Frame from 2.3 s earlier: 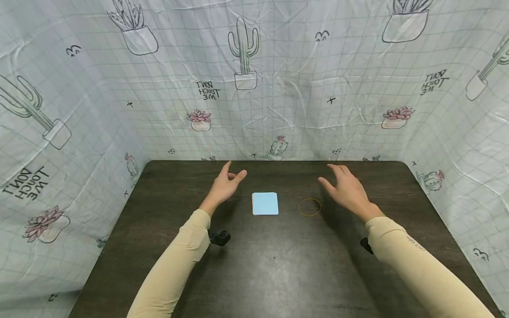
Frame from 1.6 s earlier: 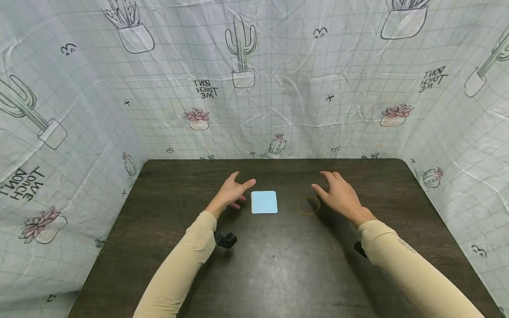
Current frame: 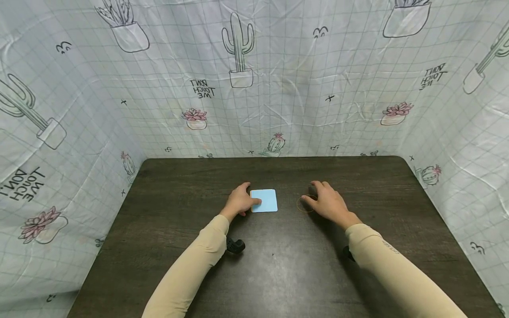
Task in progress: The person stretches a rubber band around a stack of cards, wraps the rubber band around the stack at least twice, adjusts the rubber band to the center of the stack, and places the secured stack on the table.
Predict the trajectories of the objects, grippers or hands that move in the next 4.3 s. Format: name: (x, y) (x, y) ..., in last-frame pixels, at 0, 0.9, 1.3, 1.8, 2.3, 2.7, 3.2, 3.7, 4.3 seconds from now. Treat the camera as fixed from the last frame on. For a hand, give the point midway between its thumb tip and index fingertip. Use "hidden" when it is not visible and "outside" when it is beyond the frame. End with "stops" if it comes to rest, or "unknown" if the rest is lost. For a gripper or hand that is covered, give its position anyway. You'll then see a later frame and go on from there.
right hand: (315, 189) (316, 199) (317, 199) (318, 199) (318, 198) (318, 199) (318, 199) (319, 198) (313, 195)

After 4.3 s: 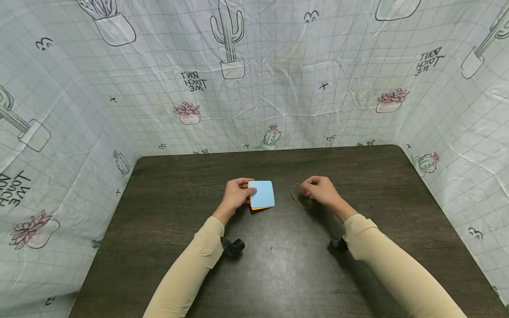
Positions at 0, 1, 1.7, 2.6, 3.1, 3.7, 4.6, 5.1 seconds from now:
stack of square cards, light blue on top: (262, 194) (261, 191) (261, 190) (262, 189) (263, 189) (270, 190) (269, 185) (267, 181)
thin yellow rubber band: (301, 196) (298, 181) (305, 185) (303, 182) (299, 181) (287, 181) (280, 179) (276, 181)
left hand: (265, 184) (263, 182) (262, 181) (263, 181) (263, 179) (269, 179) (269, 174) (266, 171)
right hand: (310, 187) (311, 175) (312, 180) (307, 175) (301, 173) (290, 171) (283, 174) (280, 178)

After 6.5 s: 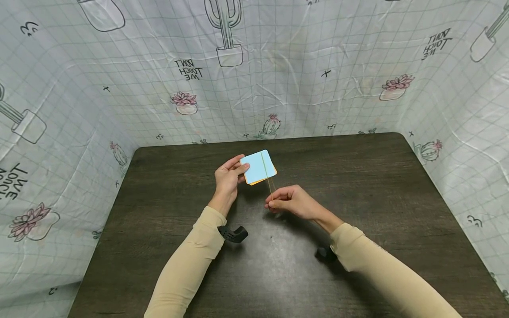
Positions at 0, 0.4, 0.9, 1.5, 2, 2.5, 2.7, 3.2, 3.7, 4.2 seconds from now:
thin yellow rubber band: (268, 178) (267, 179) (266, 174) (272, 160) (268, 165) (266, 166) (264, 167) stops
right hand: (276, 203) (274, 209) (266, 195) (284, 165) (283, 163) (284, 166) (284, 167) stops

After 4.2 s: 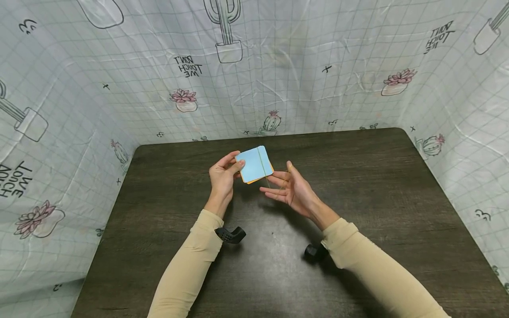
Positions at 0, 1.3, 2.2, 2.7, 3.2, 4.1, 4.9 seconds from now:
stack of square cards, light blue on top: (254, 164) (266, 174) (265, 174) (260, 167) (255, 167) (264, 170) (264, 172)
thin yellow rubber band: (262, 164) (275, 175) (274, 175) (267, 164) (264, 164) (270, 171) (269, 173)
left hand: (251, 156) (266, 163) (264, 160) (257, 157) (253, 156) (260, 156) (261, 163)
right hand: (287, 167) (280, 168) (277, 167) (277, 170) (275, 170) (280, 161) (280, 158)

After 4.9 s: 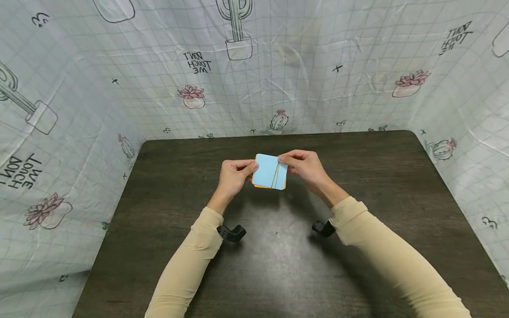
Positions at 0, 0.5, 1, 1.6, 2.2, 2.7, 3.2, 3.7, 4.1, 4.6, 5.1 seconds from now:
stack of square cards, light blue on top: (270, 171) (272, 175) (271, 177) (266, 166) (267, 167) (265, 163) (268, 168) (263, 169) (263, 165) (269, 162) (264, 163)
thin yellow rubber band: (276, 173) (275, 176) (274, 178) (268, 166) (267, 166) (266, 163) (269, 168) (263, 169) (264, 164) (268, 161) (264, 162)
left hand: (267, 163) (269, 165) (269, 166) (262, 159) (262, 161) (262, 161) (262, 157) (257, 155) (255, 151) (260, 155) (256, 153)
right hand: (287, 158) (282, 159) (283, 162) (278, 184) (275, 184) (284, 171) (287, 157) (283, 155) (286, 149) (289, 145) (281, 160)

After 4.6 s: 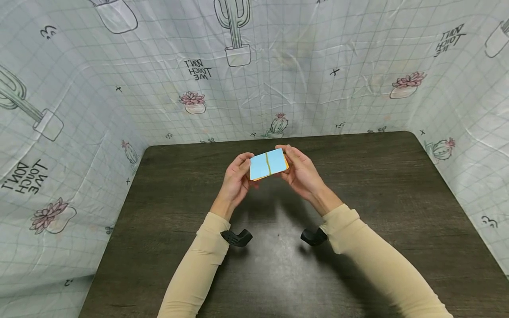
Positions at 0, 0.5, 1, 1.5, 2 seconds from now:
left hand: (260, 158) (256, 156) (259, 158) (270, 167) (272, 170)
right hand: (288, 147) (281, 162) (280, 167) (286, 171) (290, 178)

